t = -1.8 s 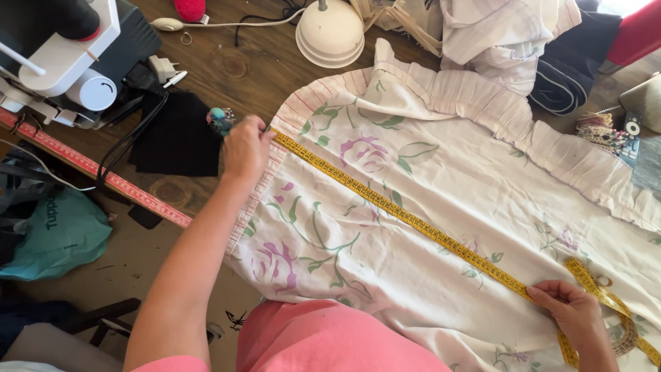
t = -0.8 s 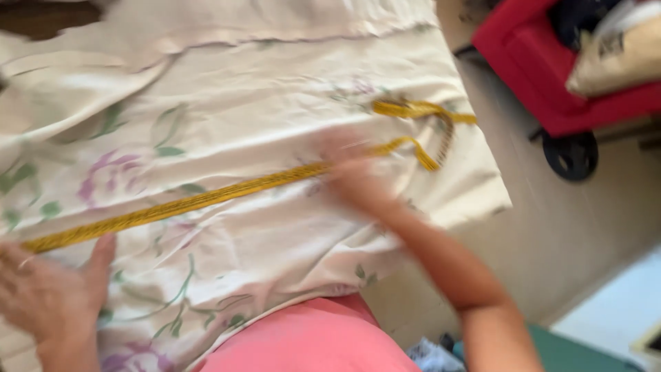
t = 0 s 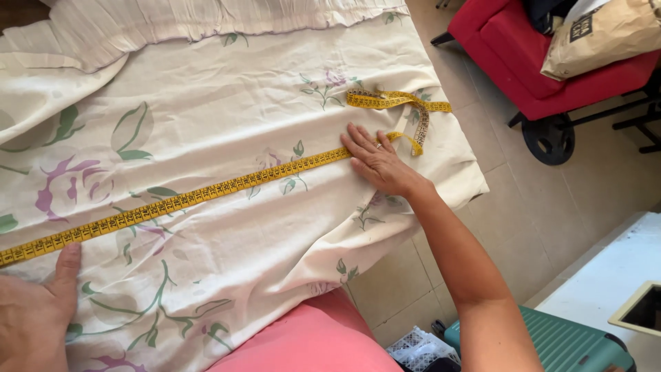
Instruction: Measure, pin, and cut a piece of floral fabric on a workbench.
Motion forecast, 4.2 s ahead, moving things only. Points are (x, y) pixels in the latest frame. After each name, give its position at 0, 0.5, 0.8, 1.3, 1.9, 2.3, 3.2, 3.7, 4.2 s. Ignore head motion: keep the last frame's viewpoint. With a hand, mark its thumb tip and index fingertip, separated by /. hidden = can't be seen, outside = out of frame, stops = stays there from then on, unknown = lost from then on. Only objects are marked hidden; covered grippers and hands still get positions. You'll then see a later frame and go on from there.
yellow measuring tape: (243, 183) (241, 180) (243, 180) (263, 181) stops
right hand: (354, 161)/(342, 136) (345, 145)/(344, 132) (331, 138)/(331, 127) outside outside outside outside outside (25, 256)/(0, 261)

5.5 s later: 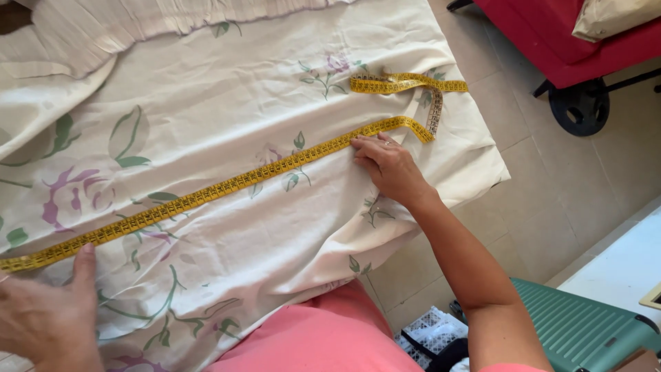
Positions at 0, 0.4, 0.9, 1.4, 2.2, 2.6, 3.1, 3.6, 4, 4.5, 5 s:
yellow measuring tape: (253, 177) (248, 182) (246, 178) (242, 178) (241, 178) (239, 178) (238, 181) (235, 185) (244, 201) (254, 199) (254, 199)
floral fabric with ruffled edge: (222, 165) (222, 165) (222, 165) (222, 165) (222, 165) (222, 165) (222, 165) (222, 165) (222, 165) (239, 169) (245, 160)
left hand: (89, 247)/(5, 281) (339, 180)/(334, 151) (336, 178)/(330, 148) (333, 177)/(333, 154) (332, 184)/(332, 156) (331, 184)/(320, 133) (325, 194)/(331, 159) (219, 243)/(192, 198) (208, 263)/(177, 226) outside outside
right hand: (359, 156)/(354, 153) (349, 160)/(354, 160) (342, 163)/(343, 163) (345, 162)/(343, 162) (338, 154)/(341, 153) (334, 150)/(341, 149) (358, 164)/(370, 160) (341, 138)/(335, 113) (371, 151)/(362, 154) (352, 141)/(355, 121) (289, 80)/(292, 44)

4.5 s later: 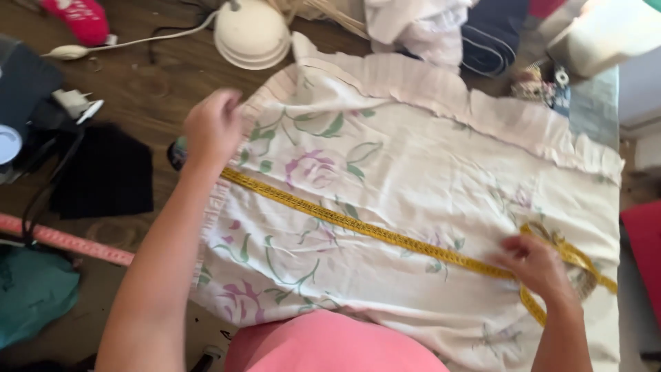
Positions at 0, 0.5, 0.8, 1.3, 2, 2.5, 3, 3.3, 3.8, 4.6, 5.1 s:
yellow measuring tape: (398, 240) (398, 240) (398, 240) (389, 236) (390, 225) (403, 175) (399, 175) (400, 176) (411, 178) stops
floral fabric with ruffled edge: (403, 212) (406, 209) (402, 202) (391, 192) stops
left hand: (240, 109)/(239, 96) (236, 63)/(230, 67) (297, 122)/(289, 87) (290, 192)/(278, 172) (209, 173)/(208, 169) (246, 122)/(233, 103) (288, 144)/(261, 120) (286, 149)/(257, 119) (287, 143)/(250, 112) unknown
right hand: (493, 259)/(504, 247) (481, 184)/(499, 164) (488, 182)/(510, 164) (419, 246)/(431, 238) (435, 238)/(436, 240) (443, 192)/(449, 191) (443, 195)/(448, 193) (442, 196)/(449, 193) (474, 204)/(485, 200) (484, 206)/(493, 196) (487, 207)/(495, 198)

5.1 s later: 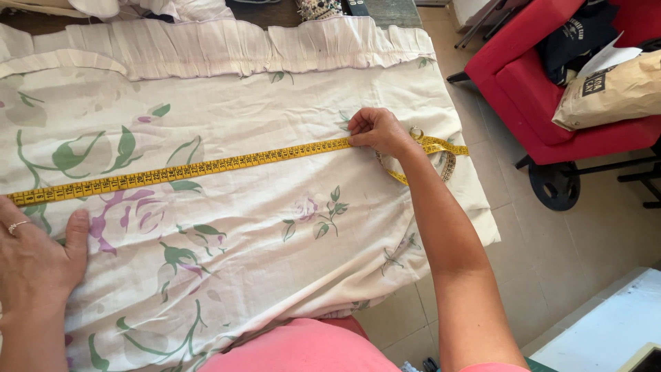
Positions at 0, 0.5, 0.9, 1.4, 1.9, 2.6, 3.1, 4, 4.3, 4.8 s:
yellow measuring tape: (263, 157) (264, 158) (268, 158) (296, 146) (258, 164) (267, 162) (260, 164) (267, 162) stops
flower-shaped wrist pincushion: outside outside outside outside outside (219, 220) (180, 204) stops
right hand: (349, 143)/(351, 131) (355, 141)/(351, 133) (356, 142)/(356, 134) (356, 140)/(357, 136) (315, 143)/(315, 137) (277, 229)/(289, 230) (351, 153)/(359, 156) (352, 166)/(356, 173) (353, 164)/(356, 172) (348, 158)/(351, 166)

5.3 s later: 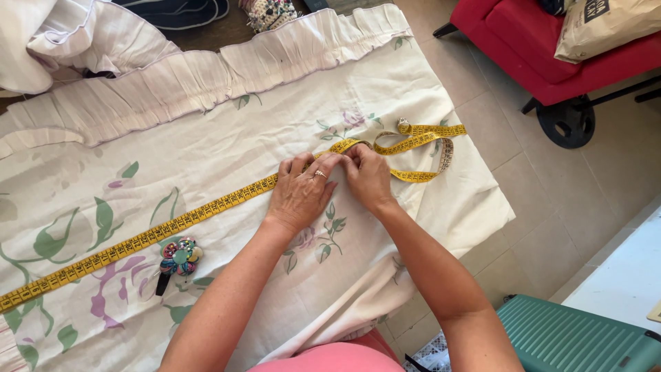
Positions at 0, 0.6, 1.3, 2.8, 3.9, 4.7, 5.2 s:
yellow measuring tape: (256, 188) (254, 190) (256, 175) (235, 131) (233, 126) (214, 134) (223, 132)
left hand: (333, 187)/(338, 156) (335, 186)/(335, 157) (41, 288)/outside outside (56, 217)/outside (33, 221)/outside (52, 221)/outside
right hand: (340, 155)/(346, 160) (338, 159)/(346, 159) (335, 136)/(343, 126) (311, 98)/(312, 92) (307, 90)/(311, 88) (308, 95)/(312, 86) (247, 162)/(245, 155)

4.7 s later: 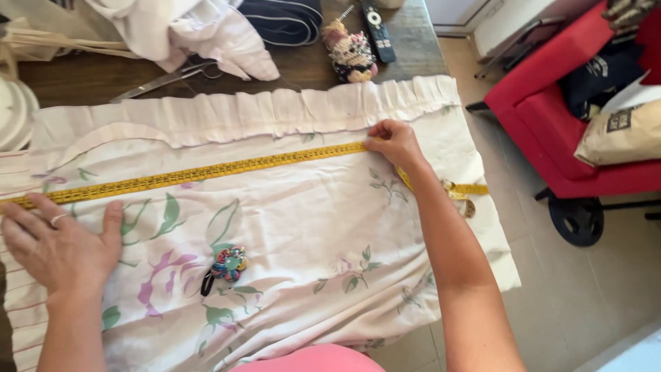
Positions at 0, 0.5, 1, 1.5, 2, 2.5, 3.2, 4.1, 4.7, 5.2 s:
yellow measuring tape: (279, 159) (287, 159) (287, 159) (287, 159) (287, 159) (287, 159) (287, 159) (287, 159) (285, 158) (300, 157)
flower-shaped wrist pincushion: (229, 263) (229, 263) (229, 263) (231, 280) (230, 277) (225, 276) (232, 275) (245, 261) stops
left hand: (114, 202)/(27, 196) (121, 204)/(41, 198) (125, 205)/(41, 198) (120, 204)/(31, 198) stops
right hand: (365, 144)/(370, 137) (308, 193)/(309, 187) (234, 270)/(231, 263) (232, 268)/(226, 267) (238, 269)/(244, 265) (242, 266)/(243, 266) (238, 273)/(246, 267) (270, 228)/(254, 227) (346, 136)/(347, 134) (373, 137)/(375, 133)

